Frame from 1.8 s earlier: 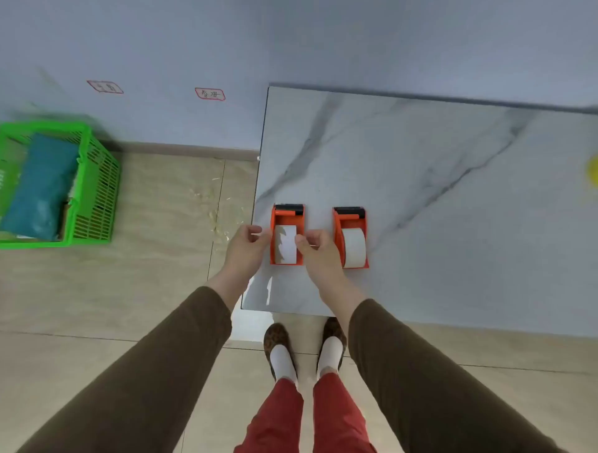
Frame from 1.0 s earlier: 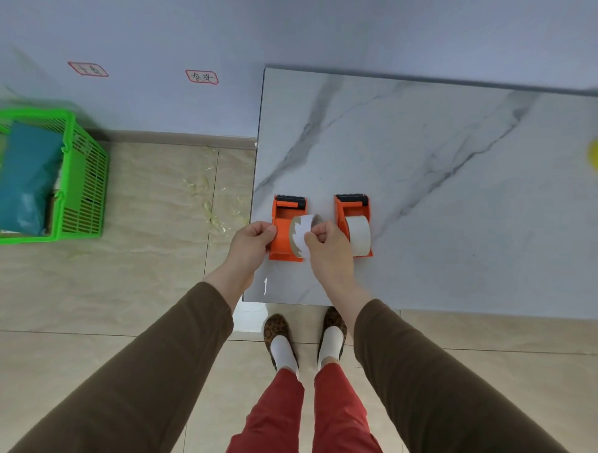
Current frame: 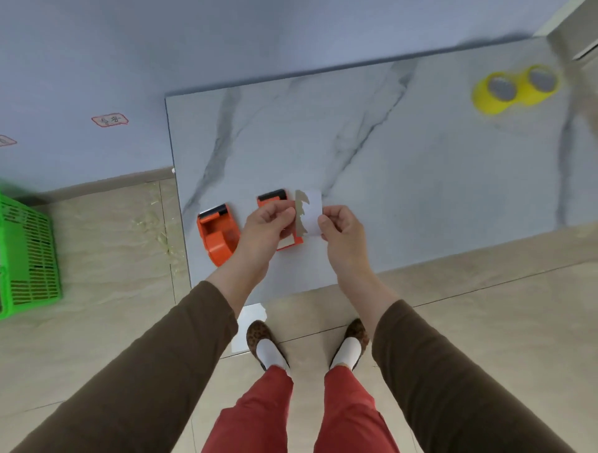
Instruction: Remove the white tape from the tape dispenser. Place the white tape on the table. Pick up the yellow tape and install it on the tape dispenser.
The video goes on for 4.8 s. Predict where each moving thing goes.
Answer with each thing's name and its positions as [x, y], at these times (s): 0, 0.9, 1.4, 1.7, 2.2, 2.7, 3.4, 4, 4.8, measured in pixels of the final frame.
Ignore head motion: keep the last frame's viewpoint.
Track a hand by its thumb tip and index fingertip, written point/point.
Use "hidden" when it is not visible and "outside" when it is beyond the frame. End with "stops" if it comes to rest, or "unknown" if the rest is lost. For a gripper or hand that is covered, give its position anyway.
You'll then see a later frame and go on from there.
torn white tape roll: [308, 212] [510, 224] [545, 190] [580, 175] outside [574, 111] [531, 103] [501, 95] [493, 97]
yellow tape roll: [495, 93] [495, 93] [495, 93] [495, 93] [495, 93] [495, 93] [488, 92] [474, 99] [499, 112]
left hand: [288, 213]/[298, 210] [525, 224]/[533, 217] [565, 181]/[561, 178] outside outside outside [513, 109]/[508, 92] [496, 100]/[488, 96] [524, 107]/[517, 106]
right hand: [323, 219]/[318, 216] [548, 234]/[550, 230] [587, 193]/[586, 190] outside outside outside [561, 93]/[561, 94] [525, 95]/[529, 96] [524, 98]/[519, 106]

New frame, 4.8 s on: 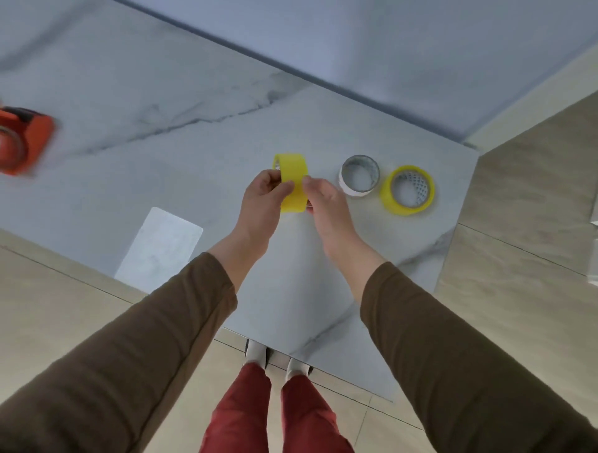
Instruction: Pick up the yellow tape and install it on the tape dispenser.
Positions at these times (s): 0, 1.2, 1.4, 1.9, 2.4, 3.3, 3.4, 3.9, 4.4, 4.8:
yellow tape roll: [292, 182] [4, 241] outside outside outside outside outside outside outside outside
left hand: [289, 187]/[292, 183] outside outside outside outside outside outside outside outside outside
right hand: [304, 179]/[298, 186] outside outside outside outside outside outside outside outside outside

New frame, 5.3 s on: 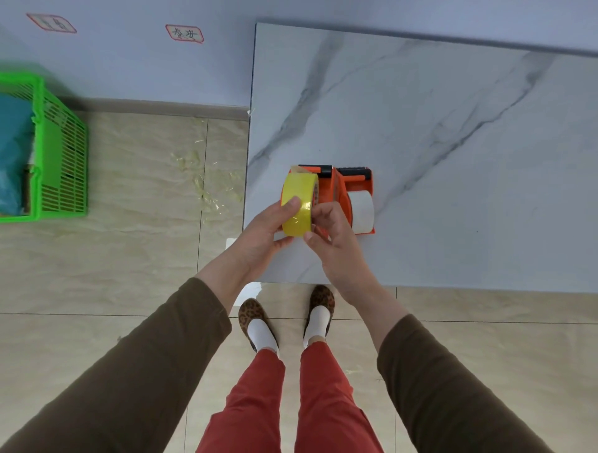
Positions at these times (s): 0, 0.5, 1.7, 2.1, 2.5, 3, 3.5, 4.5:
yellow tape roll: [299, 204] [303, 212] [308, 224] [313, 228] [317, 226] [313, 224] [315, 233] [318, 214]
orange tape dispenser: [316, 190] [300, 203] [298, 212] [309, 207] [313, 204] [313, 224] [314, 238] [306, 188]
left hand: [298, 200]/[311, 205] [303, 221]/[305, 218] [287, 183]/[318, 195] [305, 193]/[317, 192] [325, 208]/[337, 197] [338, 227]/[317, 189] [337, 237]/[317, 206] [326, 253]/[322, 227]
right hand: [309, 235]/[310, 222] [312, 186]/[314, 172] [320, 179]/[322, 183] [339, 172]/[340, 177] [348, 165]/[347, 169] [347, 159]/[347, 163] [374, 158]/[372, 156] [336, 173]/[340, 167]

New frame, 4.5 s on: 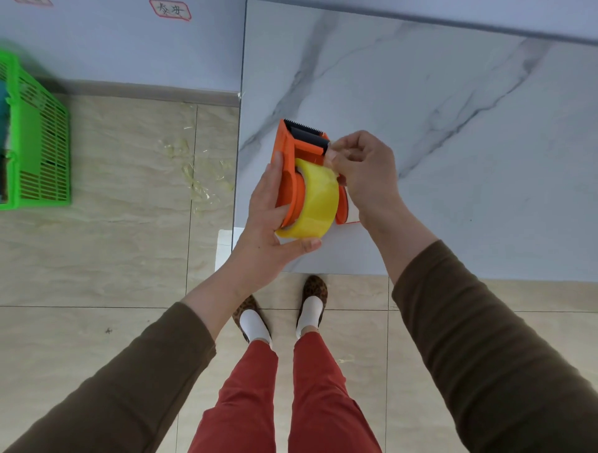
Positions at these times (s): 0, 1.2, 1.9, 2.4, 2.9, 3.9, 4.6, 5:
yellow tape roll: [311, 200] [324, 203] [329, 210] [316, 202] [325, 202] [339, 207] [329, 206] [332, 216]
orange tape dispenser: [299, 174] [312, 172] [321, 179] [305, 173] [312, 172] [324, 176] [327, 174] [332, 183]
left hand: [319, 241]/[316, 213] [338, 212]/[336, 178] [337, 214]/[301, 175] [325, 206]/[290, 155] [339, 214]/[322, 154] [354, 221]/[297, 160] [345, 217]/[291, 160] unknown
right hand: [331, 157]/[335, 151] [337, 139]/[343, 136] [340, 132]/[347, 134] [343, 141]/[353, 134] [332, 161]/[345, 140] [345, 145]/[352, 124] [323, 157]/[348, 122] [346, 133]/[346, 130]

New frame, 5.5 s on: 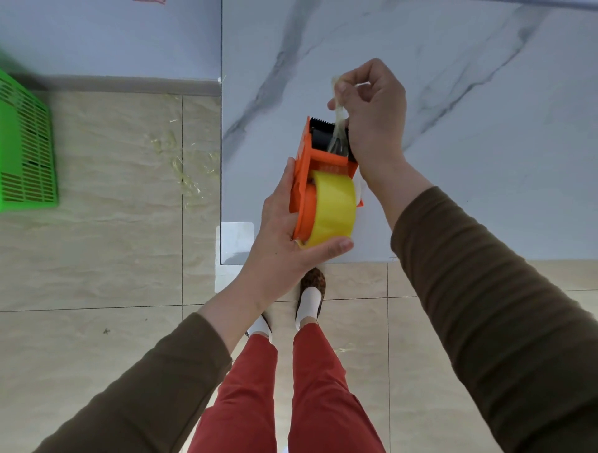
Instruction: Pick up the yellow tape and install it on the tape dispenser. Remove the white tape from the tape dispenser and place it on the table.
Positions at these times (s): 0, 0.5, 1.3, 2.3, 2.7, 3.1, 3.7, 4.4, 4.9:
smooth white tape roll: [347, 183] [347, 183] [347, 183] [347, 183] [347, 183] [347, 183] [347, 183] [373, 179] [377, 185]
yellow tape roll: [332, 208] [315, 196] [274, 192] [267, 183] [262, 178] stops
orange tape dispenser: [322, 177] [312, 162] [270, 174] [265, 167] [266, 162] stops
orange tape dispenser: [360, 201] [360, 201] [360, 201] [360, 201] [360, 201] [360, 201] [348, 170] [346, 166] [341, 167]
left hand: [356, 244]/[295, 160] [335, 206]/[293, 135] [280, 177]/[270, 164] [269, 181]/[265, 178] [263, 173]/[261, 167] [273, 183]/[242, 168] [329, 175]/[325, 174] [322, 172]/[334, 182] [315, 171]/[329, 178]
right hand: [346, 89]/[344, 91] [306, 108]/[301, 115] [287, 170]/[265, 181] [276, 184]/[269, 179] [269, 180]/[276, 176] [273, 176]/[278, 165] [353, 178]/[357, 174] [372, 177]/[377, 181] [382, 186]/[381, 190]

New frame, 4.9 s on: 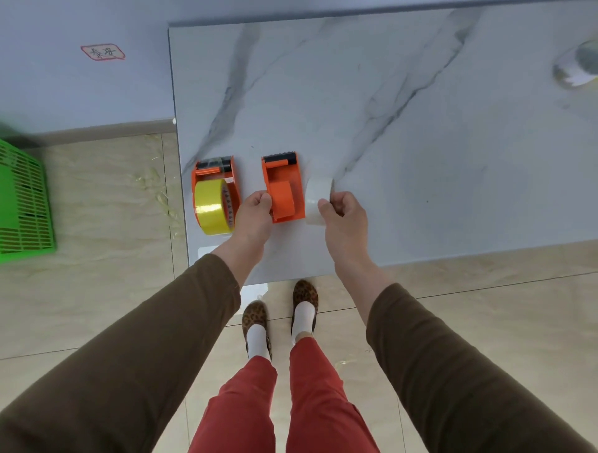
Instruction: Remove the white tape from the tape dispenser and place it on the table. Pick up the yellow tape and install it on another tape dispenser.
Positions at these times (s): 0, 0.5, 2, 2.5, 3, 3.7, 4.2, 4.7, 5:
smooth white tape roll: [319, 200] [368, 219] outside outside outside outside outside outside outside
yellow tape roll: [589, 84] [589, 84] [589, 84] [589, 84] [589, 84] outside outside outside outside
left hand: [264, 193]/[279, 198] [347, 213]/[353, 217] outside outside outside outside outside outside outside
right hand: [324, 201]/[324, 204] [381, 227]/[374, 222] outside outside outside outside outside outside outside

